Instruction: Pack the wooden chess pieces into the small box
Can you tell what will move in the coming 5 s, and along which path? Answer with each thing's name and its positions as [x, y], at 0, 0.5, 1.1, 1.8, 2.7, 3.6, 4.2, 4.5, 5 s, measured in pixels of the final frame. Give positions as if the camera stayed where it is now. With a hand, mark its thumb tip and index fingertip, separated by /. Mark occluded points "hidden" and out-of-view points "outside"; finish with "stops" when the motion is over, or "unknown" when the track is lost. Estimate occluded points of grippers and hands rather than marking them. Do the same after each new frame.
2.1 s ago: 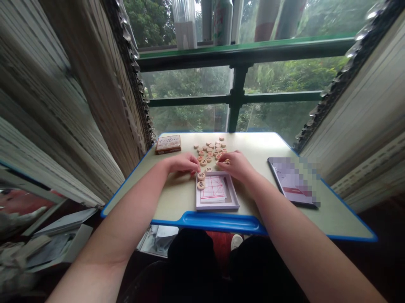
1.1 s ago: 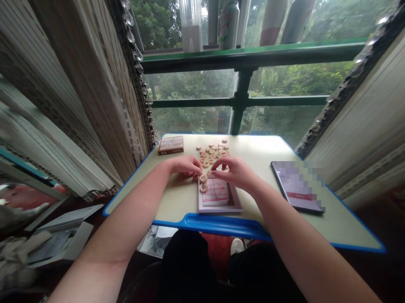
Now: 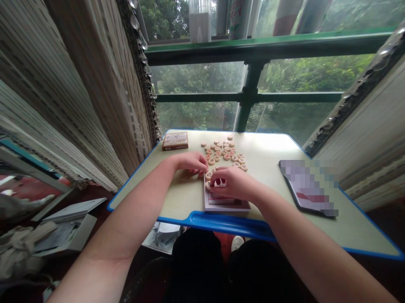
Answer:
round wooden chess piece: [209, 183] [208, 184] [208, 183] [207, 183] [213, 176] stops
left hand: [206, 171]/[205, 174] [205, 171]/[205, 174] [205, 171]/[204, 174] [205, 171]/[204, 173] [212, 160]/[211, 162] [208, 163]/[215, 158] [213, 163]/[214, 160] [211, 161]/[210, 159] [208, 162]/[211, 156]
right hand: [212, 188]/[212, 187] [211, 188]/[210, 185] [208, 187]/[211, 186] [211, 183]/[211, 180] [223, 169]/[221, 167] [231, 168]/[224, 169] [230, 167]/[223, 169] [230, 167]/[223, 168] [234, 155]/[229, 152]

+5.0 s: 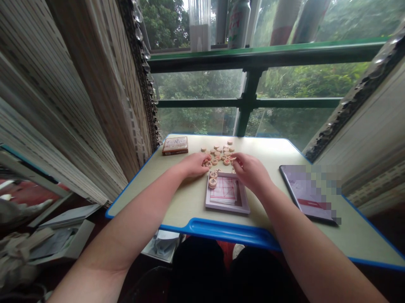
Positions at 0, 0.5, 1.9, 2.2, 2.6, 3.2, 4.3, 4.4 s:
round wooden chess piece: hidden [230, 157] [221, 194] [222, 197] [222, 198] [215, 196] stops
left hand: [208, 168]/[211, 162] [213, 158]/[215, 152] [210, 170]/[210, 173] [209, 174]/[211, 176] stops
right hand: [233, 161]/[228, 157] [233, 159]/[228, 159] [226, 192]/[226, 193] [225, 198]/[222, 193] [227, 200]/[226, 198] [218, 198]/[223, 198] [221, 190]/[225, 191] [226, 174]/[231, 178]

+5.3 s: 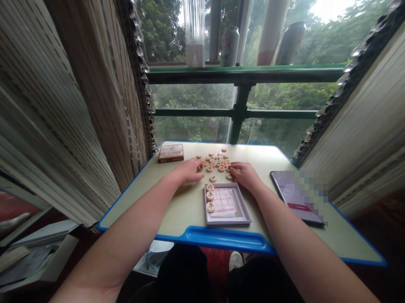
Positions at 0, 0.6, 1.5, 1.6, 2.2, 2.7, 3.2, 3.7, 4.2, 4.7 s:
left hand: [202, 174]/[202, 170] [202, 177]/[205, 175] [199, 167]/[202, 168] [198, 167]/[203, 169] [194, 168]/[202, 170] [196, 168]/[202, 169] [206, 162]/[207, 160] [211, 166]/[213, 165] [215, 167]/[215, 158] [209, 167]/[210, 166]
right hand: [230, 167]/[226, 168] [230, 170]/[226, 170] [231, 165]/[229, 168] [232, 167]/[227, 167] [231, 170]/[226, 170] [234, 170]/[227, 169] [237, 169]/[228, 166] [230, 175]/[226, 174] [231, 171]/[227, 172] [226, 173]/[227, 173]

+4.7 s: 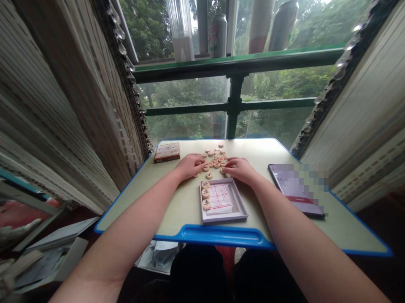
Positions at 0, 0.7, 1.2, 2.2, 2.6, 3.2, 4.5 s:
left hand: [205, 164]/[206, 163] [200, 165]/[206, 162] [197, 161]/[204, 159] [198, 161]/[201, 156] [196, 164]/[203, 160] [196, 156]/[198, 153] [206, 158]/[206, 155]
right hand: [222, 168]/[224, 169] [224, 168]/[224, 169] [225, 168]/[224, 169] [225, 169]/[223, 168] [224, 169]/[223, 169] [223, 169]/[223, 169] [231, 159]/[225, 160]

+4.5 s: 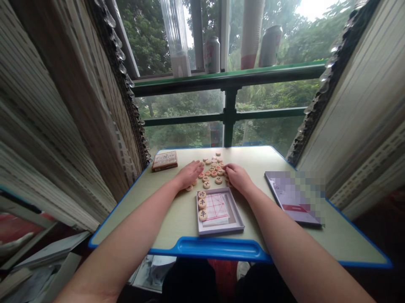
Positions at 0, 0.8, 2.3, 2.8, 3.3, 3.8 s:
round wooden chess piece: hidden hidden [232, 170] [206, 209] [206, 214] [202, 214]
left hand: [203, 168]/[203, 164] [204, 170]/[206, 175] [198, 167]/[195, 176] stops
right hand: [227, 168]/[222, 169] [234, 176]/[227, 173] [230, 174]/[230, 169] [211, 215]/[207, 205] [208, 220]/[205, 213] [206, 217]/[204, 213]

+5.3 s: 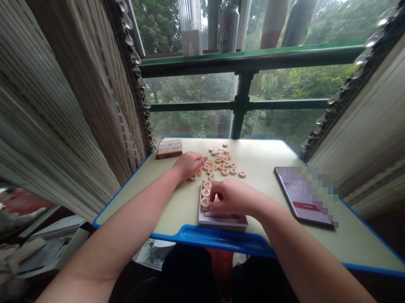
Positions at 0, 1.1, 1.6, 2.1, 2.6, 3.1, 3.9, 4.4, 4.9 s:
round wooden chess piece: [225, 173] [224, 173] [224, 176] [225, 176] [208, 206] [211, 199] [211, 202] [211, 210] [212, 210]
left hand: [207, 158]/[200, 166] [210, 180]/[208, 182] [209, 179]/[204, 183] [203, 182]/[200, 185] [199, 181]/[197, 183] stops
right hand: [212, 207]/[213, 203] [224, 170]/[226, 170] [224, 173]/[227, 175] [225, 173]/[228, 175] [212, 210]/[211, 205] [214, 202]/[216, 201] [210, 202]/[211, 200] [218, 214]/[218, 210] [220, 208]/[218, 208]

